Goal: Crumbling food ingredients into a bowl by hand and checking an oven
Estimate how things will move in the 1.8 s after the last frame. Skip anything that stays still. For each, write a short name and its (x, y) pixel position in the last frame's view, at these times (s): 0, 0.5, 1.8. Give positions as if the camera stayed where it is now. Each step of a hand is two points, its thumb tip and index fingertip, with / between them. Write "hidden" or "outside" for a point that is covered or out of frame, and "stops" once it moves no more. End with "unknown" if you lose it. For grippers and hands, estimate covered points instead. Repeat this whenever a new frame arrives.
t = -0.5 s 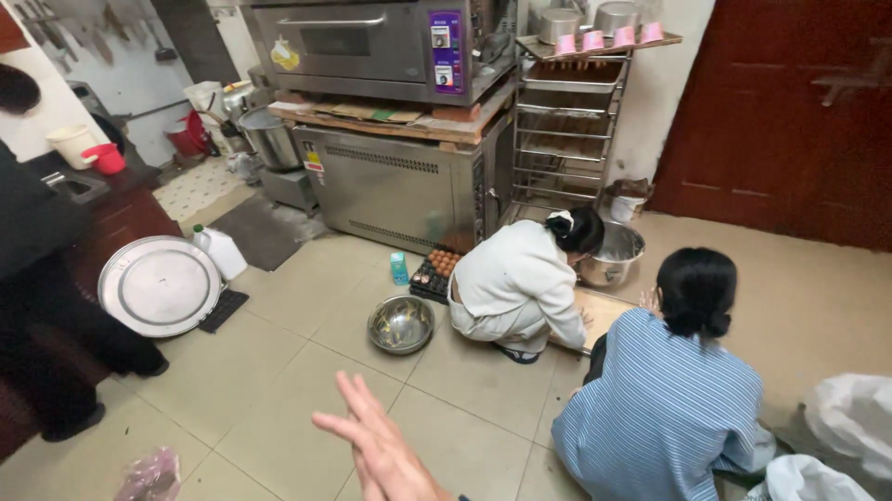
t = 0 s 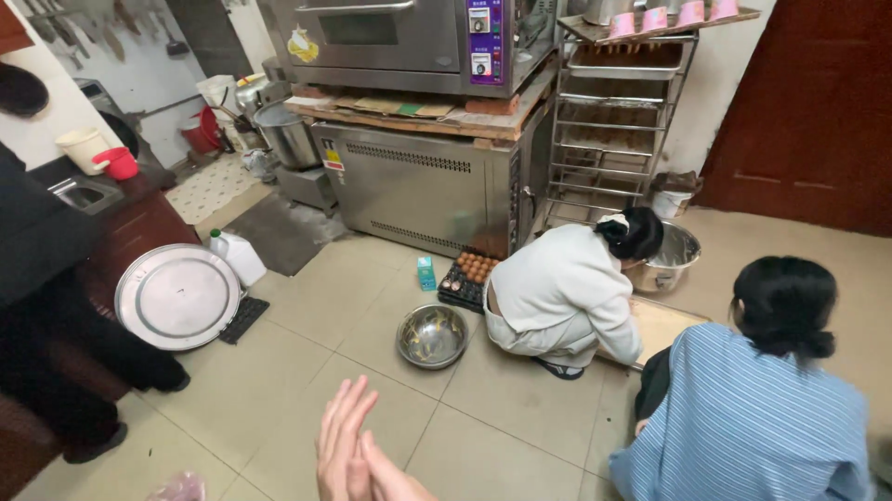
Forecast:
left hand: (353, 453)/(367, 393) (316, 277)/(313, 247) (239, 86)/(247, 90)
right hand: (351, 423)/(343, 389) (328, 275)/(319, 267) outside

